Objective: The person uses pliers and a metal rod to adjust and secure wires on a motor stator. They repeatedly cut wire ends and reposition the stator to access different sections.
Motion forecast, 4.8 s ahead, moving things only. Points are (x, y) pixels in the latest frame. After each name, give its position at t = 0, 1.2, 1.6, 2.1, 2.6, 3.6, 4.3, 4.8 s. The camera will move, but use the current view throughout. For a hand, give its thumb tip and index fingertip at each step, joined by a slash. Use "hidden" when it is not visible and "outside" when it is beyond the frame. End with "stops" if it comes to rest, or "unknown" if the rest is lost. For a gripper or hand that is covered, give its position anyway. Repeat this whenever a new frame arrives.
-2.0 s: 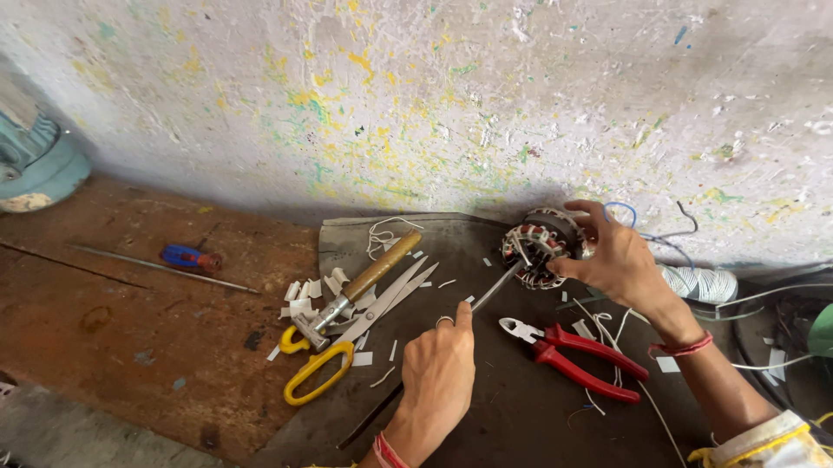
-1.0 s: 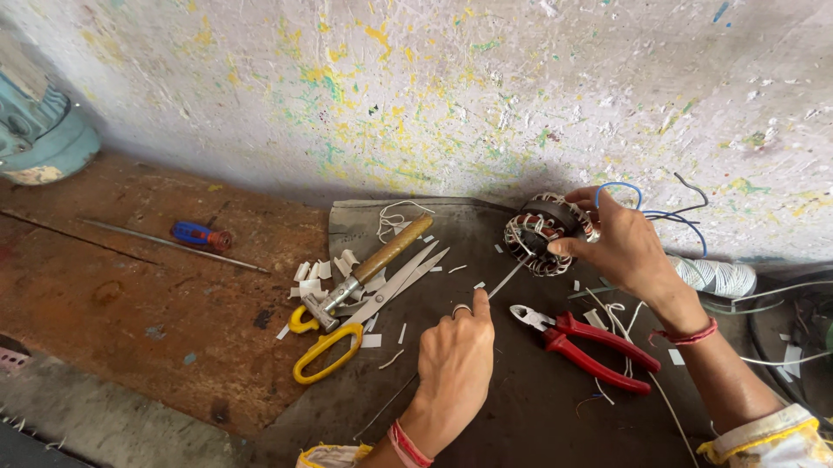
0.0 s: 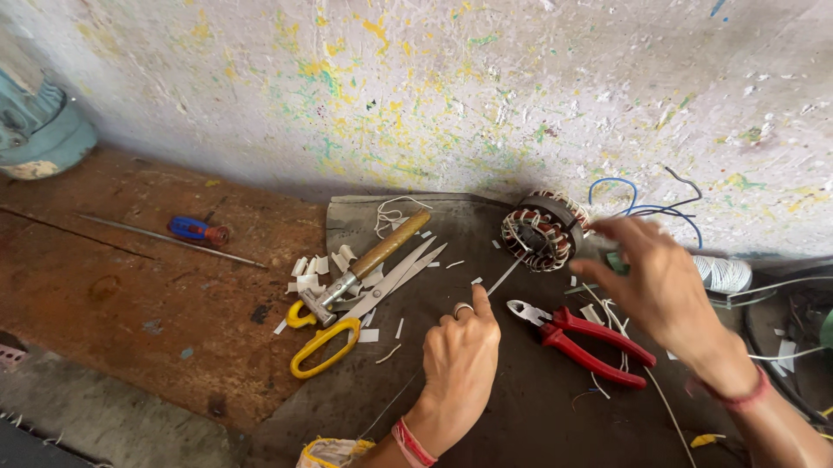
red-handled pliers: (577, 337) (554, 313) (560, 315) (565, 331) stops
left hand: (471, 322)/(471, 287) (469, 322)/(471, 287) (460, 327)/(461, 283) (458, 324)/(464, 284) (455, 331)/(459, 288) (465, 320)/(464, 282) (472, 323)/(473, 285) (474, 320)/(472, 285)
right hand: (578, 275)/(593, 232) (552, 325)/(543, 270) (557, 335)/(547, 281) (567, 296)/(575, 256) (565, 256)/(563, 215) (574, 335)/(573, 290) (574, 313)/(569, 265) (573, 316)/(567, 267)

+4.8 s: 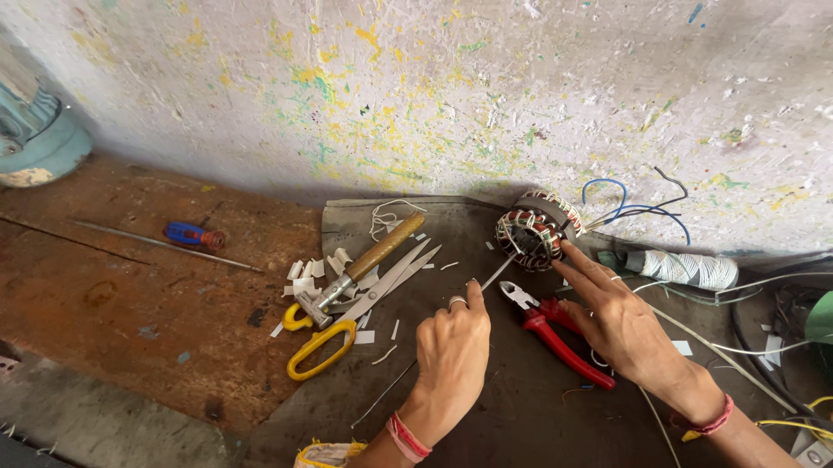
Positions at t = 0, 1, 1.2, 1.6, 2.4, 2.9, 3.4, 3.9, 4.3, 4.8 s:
wound motor stator with lead wires: (539, 231) (539, 231) (539, 231) (539, 231) (539, 231) (551, 230) (551, 223) (532, 225) (514, 242) (514, 251)
red-handled pliers: (556, 329) (562, 333) (578, 295) (556, 323) (562, 330) (581, 328) stops
long flat metal blade: (436, 339) (438, 342) (439, 344) (434, 336) (363, 324) (396, 291) stops
left hand: (468, 317)/(467, 282) (470, 317)/(468, 283) (469, 320)/(469, 284) (455, 318)/(462, 285) (385, 296)/(383, 290) (542, 273)/(510, 195) (571, 255)/(528, 188) (542, 248)/(514, 189) (498, 257)/(514, 204) (479, 268)/(523, 212)
right hand: (566, 311)/(559, 263) (560, 349)/(550, 291) (576, 324)/(574, 269) (555, 340)/(541, 285) (549, 342)/(545, 294) (550, 342)/(552, 293) (554, 342)/(560, 290) (560, 340)/(559, 290) (580, 345)/(571, 299) (555, 306)/(566, 224)

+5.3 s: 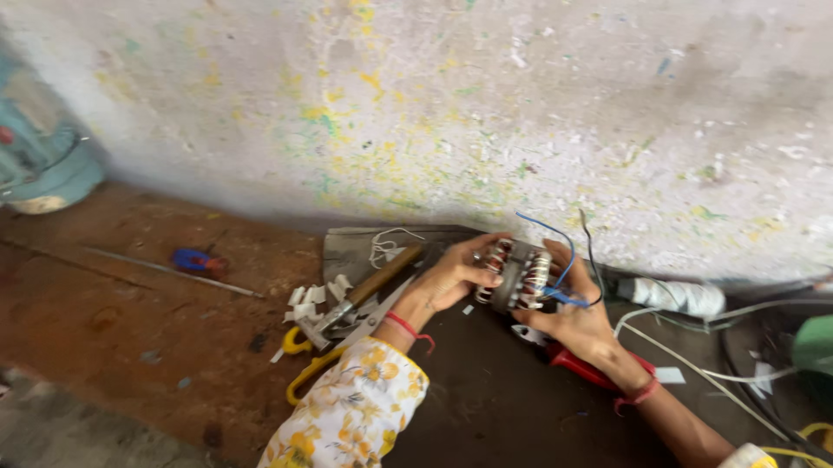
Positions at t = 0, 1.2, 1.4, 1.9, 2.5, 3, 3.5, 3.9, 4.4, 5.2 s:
wound motor stator with lead wires: (513, 276) (524, 278) (525, 278) (531, 277) (530, 272) (535, 268) (534, 273) (535, 272) (530, 273) (525, 280)
left hand: (496, 281)/(511, 238) (508, 251)/(512, 248) (501, 246)/(512, 246) (509, 251)/(506, 245) (511, 248)/(507, 231) (520, 259)/(520, 236) (505, 244)/(502, 236) (508, 303)/(514, 289) (513, 272)/(522, 266) (515, 259)/(515, 275)
right hand: (519, 316)/(544, 244) (519, 316)/(536, 247) (522, 310)/(542, 241) (531, 298)/(548, 238) (535, 295)/(549, 237) (533, 309)/(548, 237) (532, 310)/(549, 239) (533, 310)/(550, 238) (530, 316)/(548, 237) (527, 320)/(545, 238)

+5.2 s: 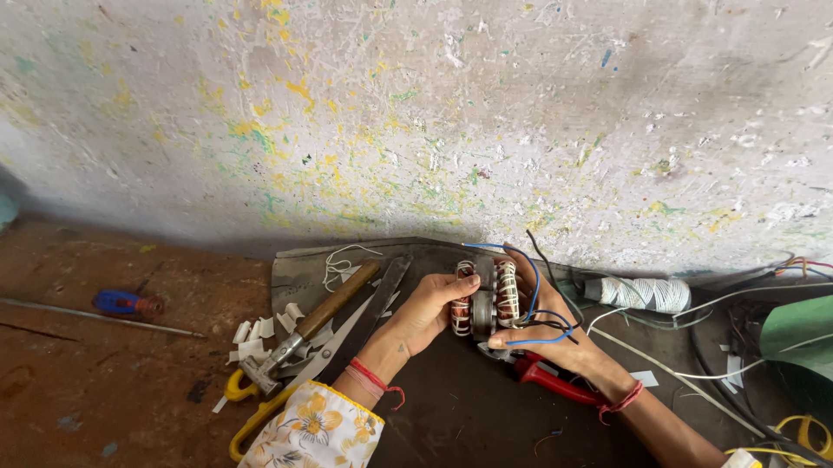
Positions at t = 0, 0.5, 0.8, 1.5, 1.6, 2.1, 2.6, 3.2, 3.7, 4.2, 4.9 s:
red-handled pliers: (545, 372) (545, 372) (545, 372) (545, 372) (545, 372) (578, 339) (602, 343) stops
left hand: (473, 277)/(475, 294) (473, 280)/(480, 294) (467, 295)/(471, 297) (459, 272)/(468, 284) (459, 271)/(469, 283) stops
right hand: (489, 343)/(502, 253) (483, 348)/(498, 260) (496, 345)/(510, 246) (517, 336)/(525, 332) (522, 358)/(536, 337) (581, 361)/(577, 321) (541, 354)/(493, 302) (521, 356)/(486, 298) (516, 343)/(485, 302) (519, 338)/(491, 302) (516, 344)/(490, 313)

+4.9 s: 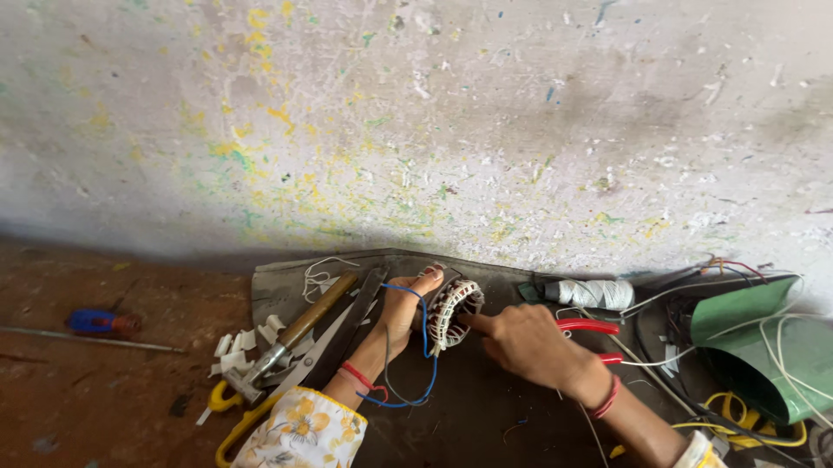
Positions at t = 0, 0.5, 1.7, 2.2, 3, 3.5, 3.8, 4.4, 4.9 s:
right hand: (489, 342)/(465, 315) (461, 318)/(481, 294) (470, 314)/(477, 287) (468, 318)/(464, 283) (473, 303)/(474, 300) (460, 319)/(474, 303) (461, 314)/(481, 317) (467, 307)/(479, 306) (466, 350)/(452, 329)

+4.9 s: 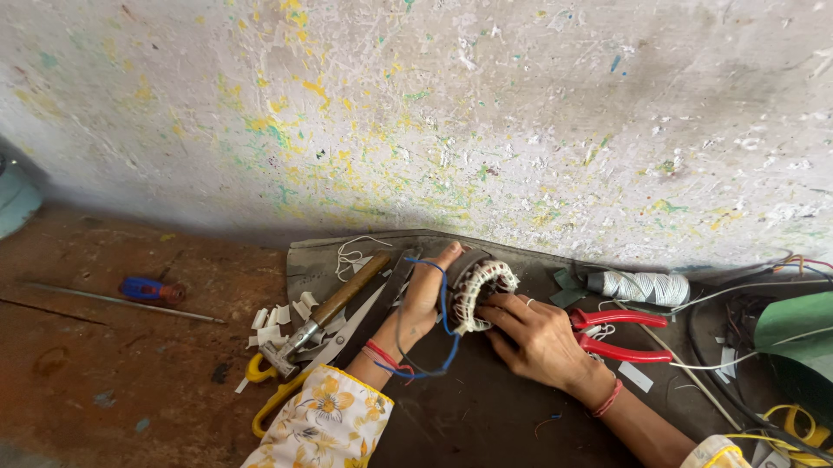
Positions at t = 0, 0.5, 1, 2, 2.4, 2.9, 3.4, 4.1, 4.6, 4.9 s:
left hand: (455, 246)/(472, 262) (457, 253)/(472, 278) (423, 341)/(398, 344) (493, 246)/(477, 233) (481, 247)/(464, 227) (443, 268)/(411, 240) (442, 282)/(410, 263) (483, 311)/(473, 306) (480, 309)/(481, 291) (476, 307)/(480, 294)
right hand: (497, 336)/(483, 313) (489, 340)/(486, 317) (487, 324)/(495, 307) (476, 320)/(483, 302) (476, 320)/(483, 302) (475, 321)/(481, 303) (493, 312)/(501, 277) (498, 310)/(490, 291) stops

